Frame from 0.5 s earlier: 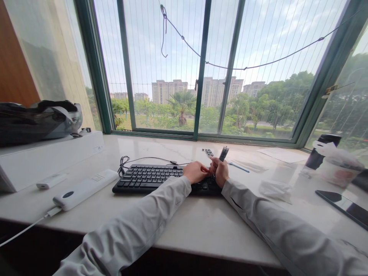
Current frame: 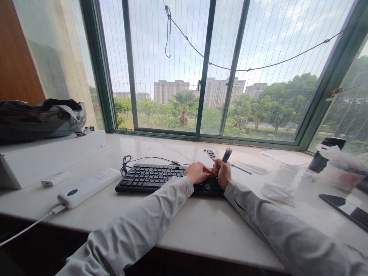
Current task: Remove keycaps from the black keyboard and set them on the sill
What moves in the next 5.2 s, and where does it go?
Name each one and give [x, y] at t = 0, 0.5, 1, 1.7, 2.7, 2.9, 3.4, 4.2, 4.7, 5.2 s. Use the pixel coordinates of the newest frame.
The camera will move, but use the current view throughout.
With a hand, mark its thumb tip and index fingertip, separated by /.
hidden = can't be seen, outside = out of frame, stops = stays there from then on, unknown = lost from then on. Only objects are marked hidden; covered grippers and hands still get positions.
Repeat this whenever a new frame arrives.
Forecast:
black pen-shaped prying tool: [225, 158] [233, 157] [221, 156] [216, 159] stops
black keycap: hidden [212, 171] [209, 161] [209, 163] [206, 161] stops
left hand: [214, 175]/[211, 174] [213, 171]/[210, 171] [210, 159]/[208, 160] [210, 164]/[209, 161] [208, 165]/[206, 161] stops
right hand: [213, 159]/[222, 167] [217, 154]/[226, 165] [212, 158]/[215, 166] [210, 161]/[212, 167] stops

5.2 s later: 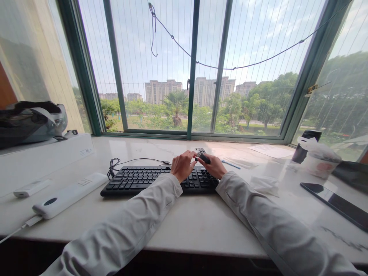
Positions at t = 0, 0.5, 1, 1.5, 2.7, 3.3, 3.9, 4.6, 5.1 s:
black pen-shaped prying tool: [205, 159] [205, 159] [205, 159] [209, 154] [213, 154] [217, 157] [218, 161] stops
black keycap: [195, 159] [196, 160] [197, 160] [197, 159] [192, 157] [194, 147] [196, 148] stops
left hand: [196, 162]/[196, 157] [197, 162]/[196, 158] [198, 163]/[196, 160] [198, 162]/[197, 158] [193, 160]/[193, 156] [195, 150]/[194, 147] [197, 151]/[196, 148] stops
right hand: [198, 159]/[200, 163] [198, 160]/[202, 165] [198, 159]/[200, 165] [202, 155]/[201, 160] [219, 156]/[218, 157] [223, 161]/[224, 160] [223, 165]/[222, 162] stops

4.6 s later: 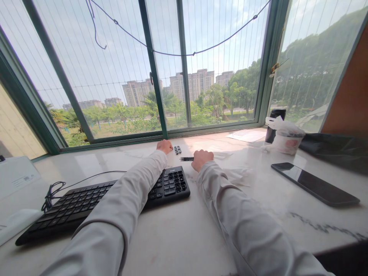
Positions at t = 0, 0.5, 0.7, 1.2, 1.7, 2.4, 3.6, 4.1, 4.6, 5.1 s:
black pen-shaped prying tool: [190, 159] [190, 159] [190, 159] [190, 159] [186, 160] [186, 146] [182, 151] [181, 152] [179, 152] [177, 153]
left hand: [172, 150]/[172, 149] [172, 150]/[172, 149] [172, 150]/[172, 149] [172, 150]/[172, 149] [167, 144]/[167, 144] [163, 170]/[165, 169] [165, 176]/[166, 176] [165, 178]/[167, 179] [167, 180]/[169, 178] [169, 181]/[170, 177]
right hand: [196, 162]/[196, 159] [196, 162]/[196, 159] [195, 162]/[196, 159] [195, 162]/[195, 159] [192, 162]/[192, 160] [174, 147]/[175, 151] [171, 156]/[171, 158] [169, 156]/[169, 158] [168, 157]/[169, 159] [165, 155]/[168, 162]

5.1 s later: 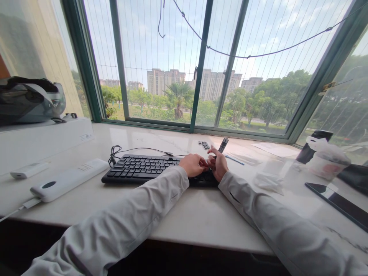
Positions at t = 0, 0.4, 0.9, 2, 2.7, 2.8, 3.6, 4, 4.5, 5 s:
black pen-shaped prying tool: [222, 147] [225, 150] [223, 151] [216, 149] [213, 150] [213, 150] [221, 148] [217, 155] [218, 158] [218, 160]
black keycap: hidden hidden hidden [205, 153] [204, 154] [204, 154] [197, 150] [197, 143] [202, 142] [201, 143]
left hand: [208, 169]/[206, 167] [209, 169]/[207, 167] [209, 169]/[207, 167] [207, 153]/[205, 153] [207, 157]/[204, 153] [206, 156]/[204, 153] [199, 153]/[197, 149] [198, 146]/[197, 143] [203, 144]/[202, 144] unknown
right hand: [210, 146]/[210, 153] [212, 148]/[219, 160] [210, 154]/[218, 163] [207, 151]/[209, 154] [205, 154]/[208, 157] [205, 154]/[207, 157] [219, 148]/[220, 153] [218, 159]/[221, 158] [221, 162]/[223, 159] [221, 163]/[222, 160]

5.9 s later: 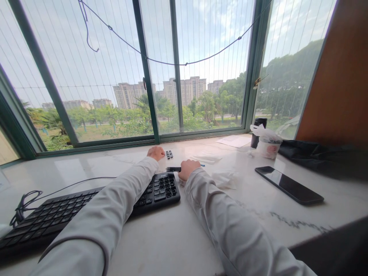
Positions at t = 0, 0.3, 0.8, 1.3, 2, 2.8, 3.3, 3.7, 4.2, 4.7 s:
black pen-shaped prying tool: [177, 169] [177, 170] [174, 164] [178, 150] [173, 158] [172, 159] [168, 160] [169, 163] [169, 168] hidden
left hand: [165, 156]/[165, 155] [165, 156]/[165, 156] [164, 149]/[162, 149] [156, 169]/[156, 168] [160, 184]/[162, 184] [158, 182]/[158, 183] [157, 185]/[159, 185] [161, 190]/[161, 187] [161, 190]/[161, 188] [156, 178]/[158, 177]
right hand: [181, 172]/[183, 168] [181, 172]/[183, 168] [180, 168]/[181, 166] [169, 152]/[168, 160] [161, 161]/[164, 170] [160, 164]/[164, 170] [155, 162]/[161, 173] [155, 164]/[165, 178] [152, 172]/[161, 187] unknown

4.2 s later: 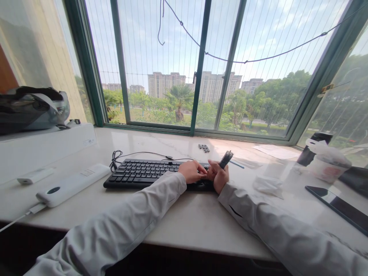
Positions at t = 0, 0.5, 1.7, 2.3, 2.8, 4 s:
black pen-shaped prying tool: [225, 160] hidden [214, 158] [226, 151] [229, 150] [215, 156]
black keycap: hidden [204, 164] [201, 159] [202, 160] [204, 159] [179, 143]
left hand: [209, 177]/[206, 175] [207, 165]/[206, 165] [203, 162]/[202, 158] [203, 164]/[203, 160] [206, 163]/[205, 158] [182, 145]/[179, 142]

